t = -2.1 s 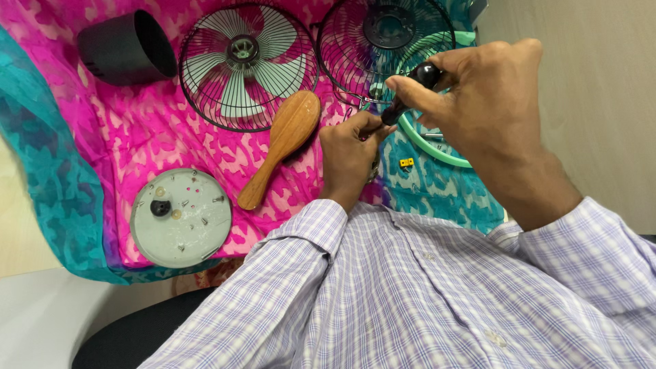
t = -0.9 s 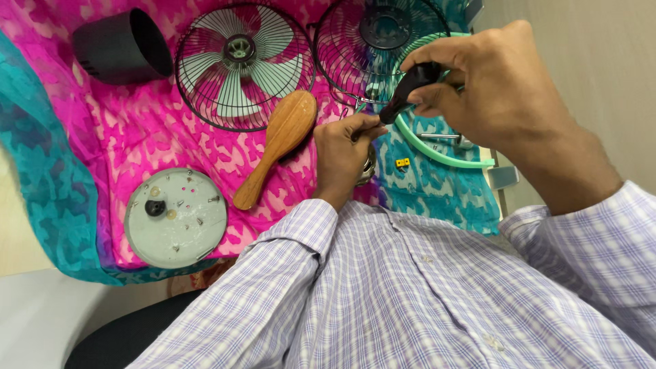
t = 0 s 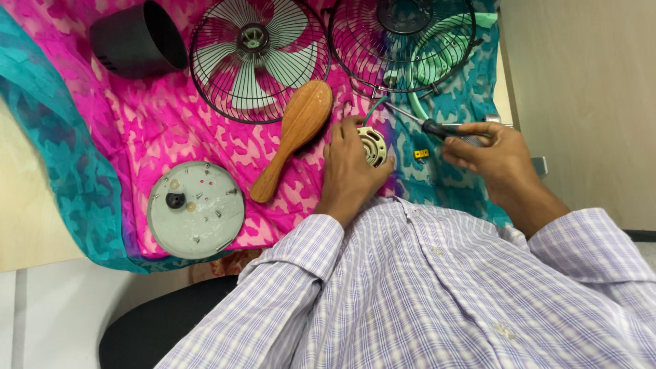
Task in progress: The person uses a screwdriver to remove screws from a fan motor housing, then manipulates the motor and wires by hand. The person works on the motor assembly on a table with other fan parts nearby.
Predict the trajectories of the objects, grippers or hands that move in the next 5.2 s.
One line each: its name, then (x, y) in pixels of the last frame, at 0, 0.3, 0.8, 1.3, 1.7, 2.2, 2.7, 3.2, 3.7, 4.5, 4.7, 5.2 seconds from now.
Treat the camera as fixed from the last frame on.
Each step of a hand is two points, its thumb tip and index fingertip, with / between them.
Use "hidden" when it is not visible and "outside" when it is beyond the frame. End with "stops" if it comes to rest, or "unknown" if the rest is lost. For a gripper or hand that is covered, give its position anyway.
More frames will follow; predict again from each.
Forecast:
black-handled screwdriver: (422, 123) (410, 189) stops
metal fan motor with wires: (367, 150) (372, 150) (398, 154) (403, 157) (404, 144) (404, 157) (406, 153) (405, 141) (406, 159) (418, 146) stops
left hand: (392, 159)/(359, 116) (391, 148)/(359, 114) (410, 160)/(400, 118) (420, 173)/(406, 105) (416, 151)/(399, 93) (416, 167)/(396, 108) (420, 167)/(399, 107) (413, 148)/(390, 89) (419, 174)/(404, 120) (426, 162)/(413, 103) stops
right hand: (448, 141)/(456, 129) (417, 133)/(423, 117) (426, 124)/(414, 124) (425, 112)/(410, 123) (434, 112)/(406, 104) (434, 112)/(409, 114) (432, 113)/(419, 115) (435, 113)/(426, 106) (438, 136)/(428, 140) (453, 116)/(431, 101) (453, 115)/(435, 103) (454, 114)/(420, 113)

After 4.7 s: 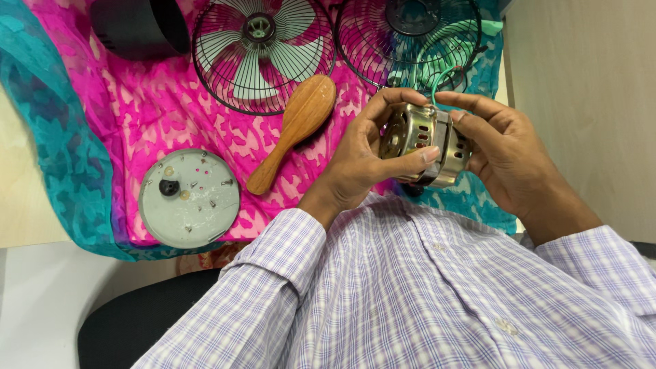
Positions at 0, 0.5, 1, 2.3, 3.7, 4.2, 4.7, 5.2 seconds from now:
right hand: (459, 114)/(441, 102) (460, 113)/(425, 111) (454, 112)/(429, 126) (466, 115)/(432, 122) (457, 121)/(426, 121) stops

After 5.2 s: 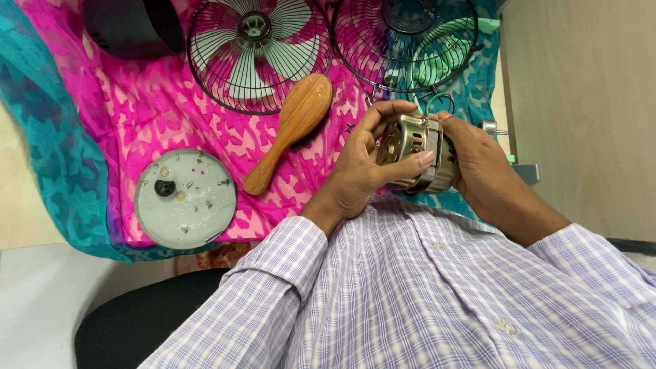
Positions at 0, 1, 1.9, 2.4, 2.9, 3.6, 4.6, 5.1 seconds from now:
metal fan motor with wires: (416, 153) (420, 156) (415, 153) (420, 163) (426, 140) (419, 155) (338, 139) (335, 141)
left hand: (426, 163)/(412, 109) (427, 165)/(415, 109) (427, 156)/(415, 112) (435, 178)/(423, 127) (437, 148)/(425, 97) (435, 168)/(423, 115) (365, 139)/(331, 113) (361, 141)/(322, 117)
right hand: (447, 115)/(420, 124) (461, 119)/(422, 125) (445, 113)/(418, 125) (445, 116)/(424, 132) (474, 104)/(457, 96) (456, 122)/(452, 127) (412, 165)/(417, 158) (405, 171)/(421, 142)

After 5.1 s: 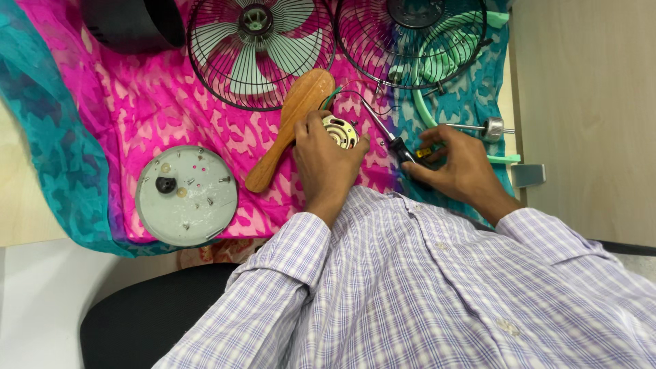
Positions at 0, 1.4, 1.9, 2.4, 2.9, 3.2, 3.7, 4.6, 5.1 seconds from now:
metal fan motor with wires: (338, 137) (332, 145) (332, 145) (332, 145) (339, 145) (342, 145) (345, 145) (350, 136) (364, 145)
small metal screw: hidden (467, 130) (444, 145) (407, 147) (367, 150) (367, 149) (367, 150) (385, 140) (395, 135)
left hand: (364, 139)/(325, 114) (392, 149)/(393, 142) (392, 155)/(389, 144) (424, 128)/(419, 125) (347, 124)/(345, 117) (350, 122)/(349, 117) (353, 122)/(351, 119) (378, 153)/(337, 105) (385, 148)/(348, 118)
right hand: (410, 169)/(426, 140) (473, 135)/(481, 133) (456, 150)/(452, 147) (456, 130)/(447, 140) (379, 154)/(378, 149) (376, 153)/(377, 148) (373, 151)/(376, 146) (401, 148)/(399, 139) (406, 136)/(406, 129)

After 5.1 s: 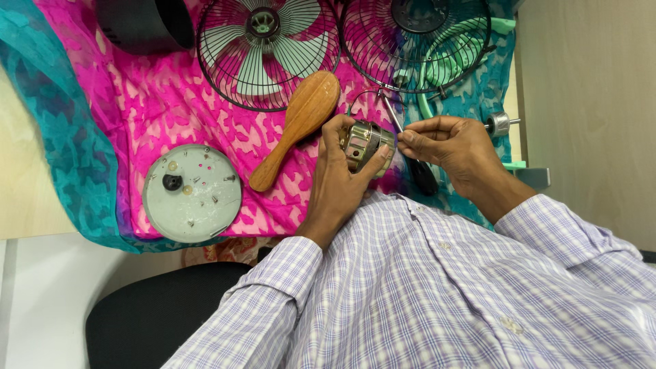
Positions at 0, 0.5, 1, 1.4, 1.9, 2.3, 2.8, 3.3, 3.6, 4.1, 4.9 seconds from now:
small metal screw: (397, 137) (393, 140) (393, 135) (388, 136) (382, 137) (383, 135) hidden hidden hidden hidden hidden
left hand: (386, 150)/(350, 120) (386, 147)/(362, 128) (378, 136)/(360, 128) (381, 141)/(360, 137) (381, 144)/(361, 140) (380, 143)/(360, 139) (380, 137)/(360, 132) (374, 133)/(356, 133) (380, 130)/(359, 128) stops
right hand: (408, 139)/(408, 132) (405, 140)/(404, 137) (402, 133)/(409, 127) (395, 136)/(403, 126) (394, 143)/(390, 131) (393, 139)/(392, 135) (386, 130)/(387, 131) (387, 131)/(385, 129) (388, 125)/(388, 126) (389, 128)/(390, 128) (388, 125)/(383, 131)

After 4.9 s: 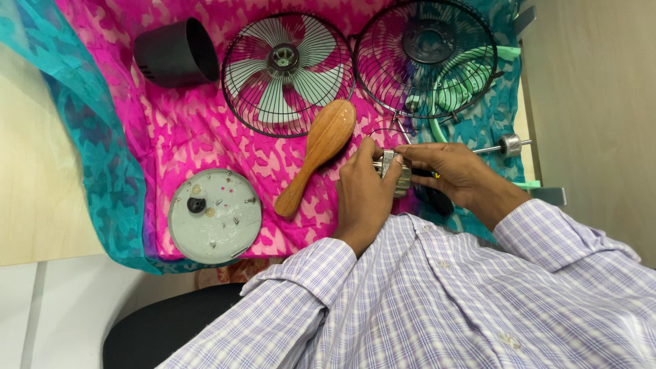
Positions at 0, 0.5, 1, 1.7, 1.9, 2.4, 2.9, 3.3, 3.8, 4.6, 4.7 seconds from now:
left hand: (398, 157)/(380, 156) (399, 158)/(380, 158) (398, 157)/(378, 157) (398, 159)/(379, 158) (400, 159)/(379, 158) (400, 159)/(380, 158) (402, 161)/(382, 158) (401, 163)/(381, 159) (402, 163)/(382, 158) (401, 166)/(379, 163) (405, 171)/(378, 162)
right hand: (404, 149)/(399, 154) (403, 148)/(397, 149) (400, 148)/(397, 151) (401, 150)/(396, 152) (400, 146)/(397, 153) (407, 156)/(406, 157) (407, 154)/(406, 158) (414, 152)/(405, 152) (429, 171)/(417, 156) (430, 172)/(410, 152) (416, 173)/(399, 155)

